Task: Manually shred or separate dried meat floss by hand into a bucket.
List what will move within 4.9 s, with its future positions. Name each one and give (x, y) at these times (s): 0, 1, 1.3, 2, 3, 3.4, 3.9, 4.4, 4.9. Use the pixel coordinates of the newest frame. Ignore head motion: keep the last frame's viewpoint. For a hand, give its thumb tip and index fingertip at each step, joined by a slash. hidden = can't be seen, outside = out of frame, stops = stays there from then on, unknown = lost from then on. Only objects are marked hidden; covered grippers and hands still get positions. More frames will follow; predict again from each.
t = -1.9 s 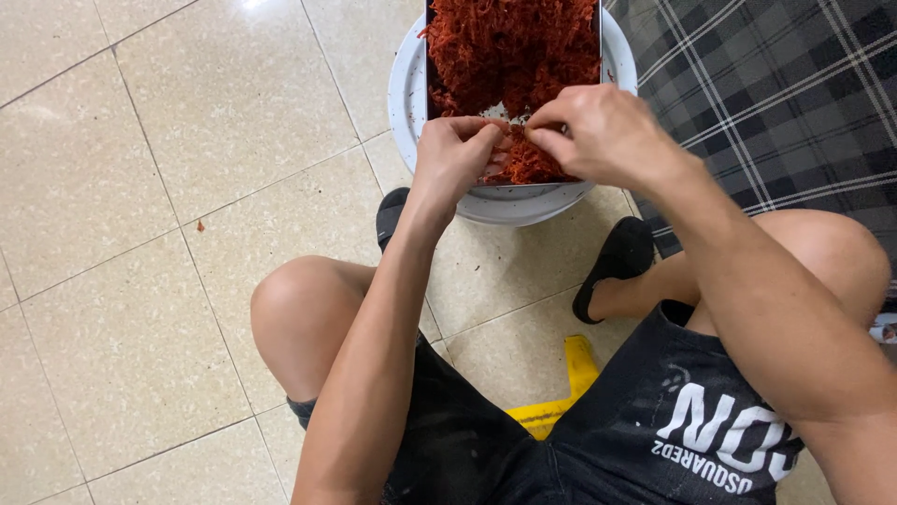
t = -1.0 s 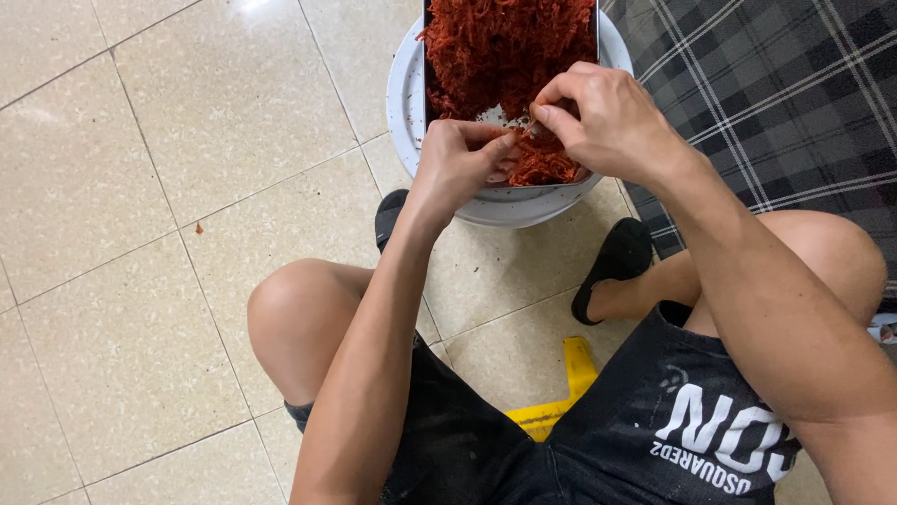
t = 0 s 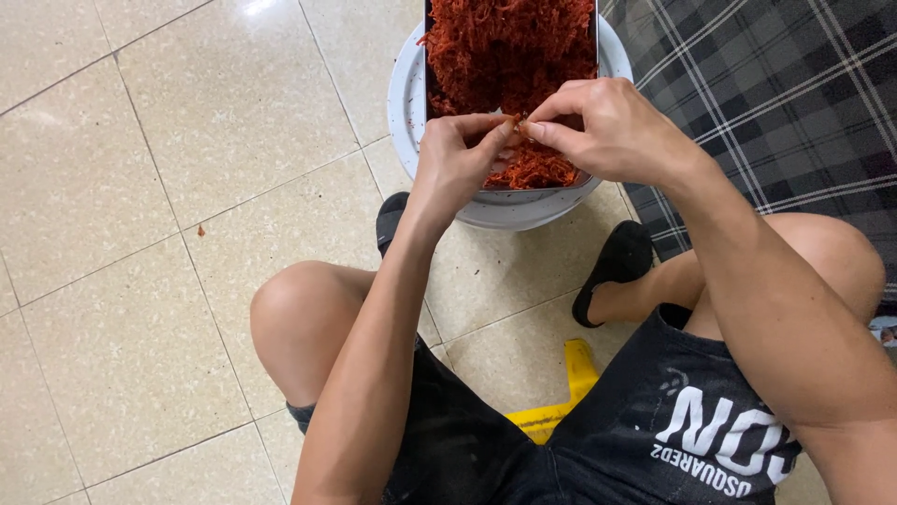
clump of red meat floss: (517, 123) (513, 120) (516, 121) (500, 138) (504, 130) (509, 130) stops
left hand: (512, 123)/(514, 118) (506, 121)/(510, 122) (510, 124)/(519, 126) (491, 131)/(499, 135) (488, 127)/(505, 108) (497, 126)/(504, 98) (498, 138)/(500, 91) (510, 138)/(499, 80) (507, 134)/(490, 82)
right hand: (533, 133)/(534, 126) (538, 119)/(534, 117) (528, 127)/(524, 116) (559, 88)/(559, 83) (515, 143)/(518, 122) (526, 123)/(521, 111) (520, 136)/(516, 117) (530, 133)/(528, 117) (542, 127)/(534, 113)

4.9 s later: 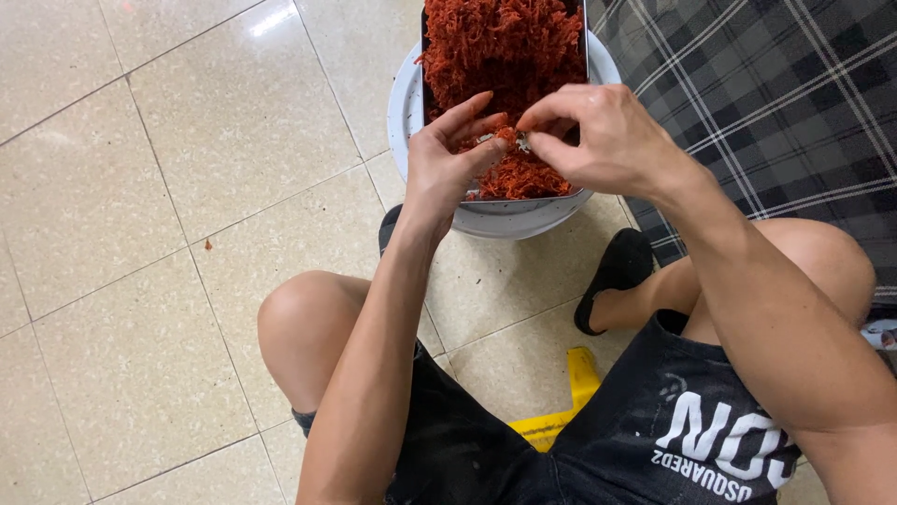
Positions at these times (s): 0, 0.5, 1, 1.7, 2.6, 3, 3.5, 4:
clump of red meat floss: (507, 136) (510, 125) (512, 127) (509, 121) (507, 147) (483, 163) (498, 141) (500, 145)
left hand: (504, 143)/(487, 93) (494, 131)/(490, 100) (495, 132)/(493, 104) (499, 126)/(506, 121) (504, 145)/(504, 139) (477, 121)/(497, 105) (486, 135)/(502, 97) (482, 145)/(502, 97)
right hand: (537, 135)/(529, 123) (541, 121)/(540, 113) (528, 123)/(528, 113) (525, 118)/(523, 116) (546, 139)/(546, 129) (512, 160)/(508, 144) (524, 133)/(519, 125) (524, 131)/(522, 123)

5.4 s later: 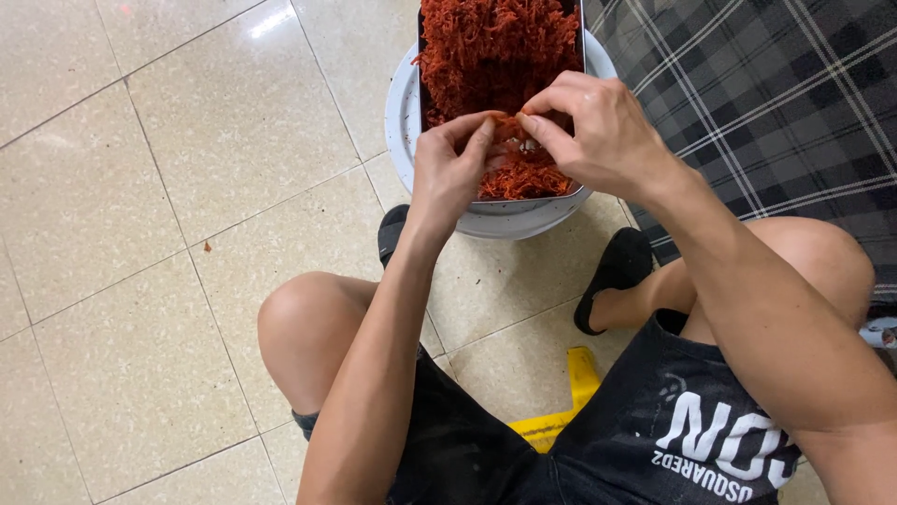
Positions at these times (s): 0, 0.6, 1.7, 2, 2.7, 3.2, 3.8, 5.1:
clump of red meat floss: (506, 125) (512, 125) (477, 168) (474, 166) (485, 159) (507, 132) stops
left hand: (492, 121)/(505, 112) (500, 127)/(505, 120) (468, 132)/(506, 138) (464, 124)/(502, 120) (462, 97)/(485, 96) (485, 124)/(496, 111) (492, 129)/(502, 127) (501, 128)/(507, 127)
right hand: (527, 123)/(530, 118) (528, 114)/(530, 114) (533, 136)/(527, 124) (532, 142)/(524, 130) (503, 168)/(495, 147) (535, 116)/(525, 106) (546, 112)/(523, 86) (524, 130)/(522, 120)

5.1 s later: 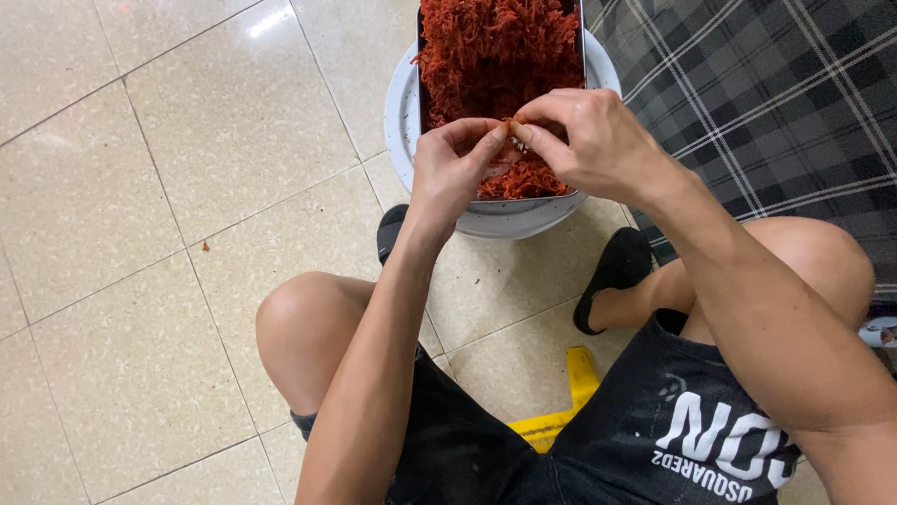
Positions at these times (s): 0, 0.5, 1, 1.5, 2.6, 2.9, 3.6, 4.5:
clump of red meat floss: (509, 126) (510, 126) (511, 120) (512, 127) (505, 149) (499, 147) (511, 130) (504, 116)
left hand: (500, 127)/(506, 126) (497, 127)/(499, 126) (507, 137)/(514, 128) (507, 134)/(506, 132) (504, 154)/(500, 151) (478, 123)/(500, 117) (495, 136)/(504, 110) (458, 120)/(473, 112)
right hand: (523, 129)/(521, 119) (529, 126)/(524, 119) (529, 129)/(516, 112) (527, 131)/(523, 122) (537, 151)/(543, 138) (522, 143)/(517, 126) (529, 124)/(528, 116) (524, 121)/(528, 112)

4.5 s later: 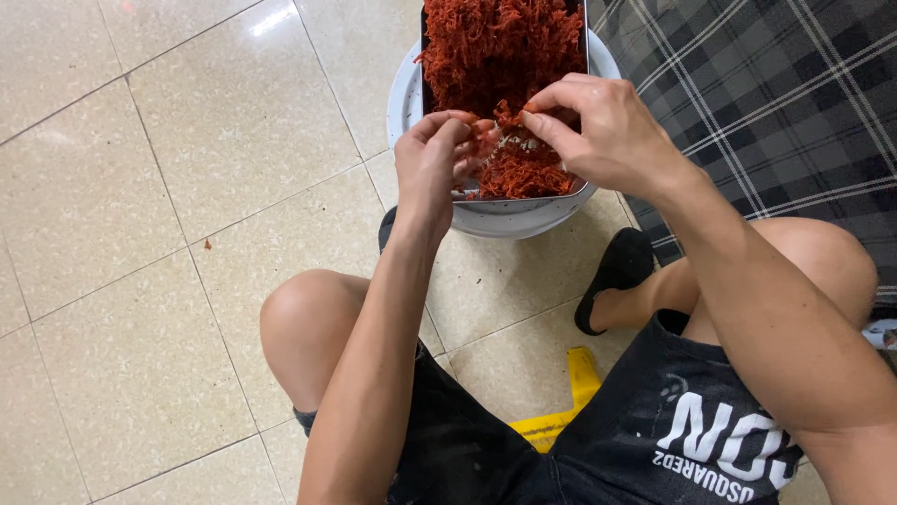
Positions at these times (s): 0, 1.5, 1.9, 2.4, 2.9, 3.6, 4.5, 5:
left hand: (461, 121)/(476, 113) (492, 127)/(493, 120) (500, 138)/(499, 110) (504, 125)/(507, 117) (501, 122)/(504, 113) (499, 127)/(504, 121) (500, 127)/(507, 121) (503, 130)/(512, 125)
right hand: (528, 123)/(532, 114) (532, 117)/(528, 102) (542, 94)/(545, 94) (523, 106)/(520, 104) (520, 113)/(515, 105) (530, 111)/(528, 109) (544, 91)/(546, 89) (524, 123)/(524, 117)

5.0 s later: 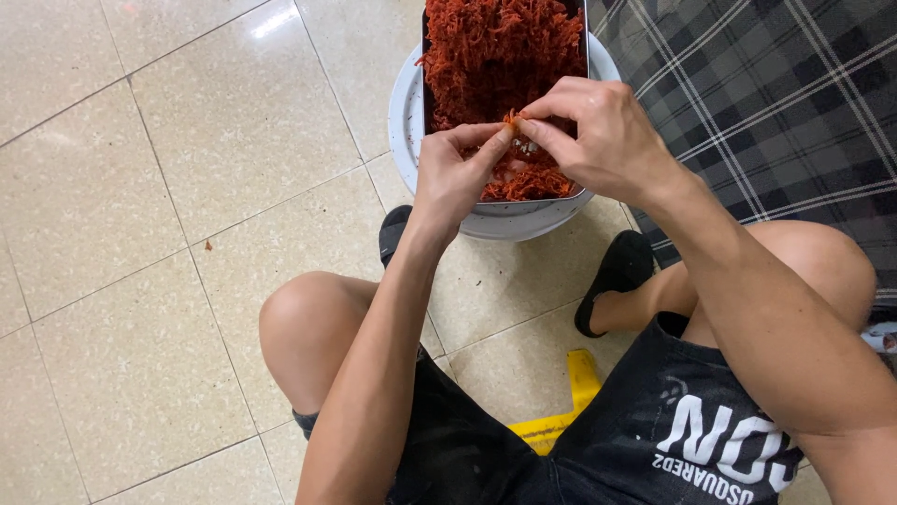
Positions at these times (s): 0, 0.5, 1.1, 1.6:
clump of red meat floss: (512, 122) (506, 127) (510, 130) (515, 142)
left hand: (505, 131)/(514, 126) (503, 134)/(502, 131) (505, 136)/(504, 130) (490, 148)/(497, 147)
right hand: (526, 123)/(526, 118) (552, 86)/(552, 84) (530, 128)/(525, 125) (548, 125)/(543, 122)

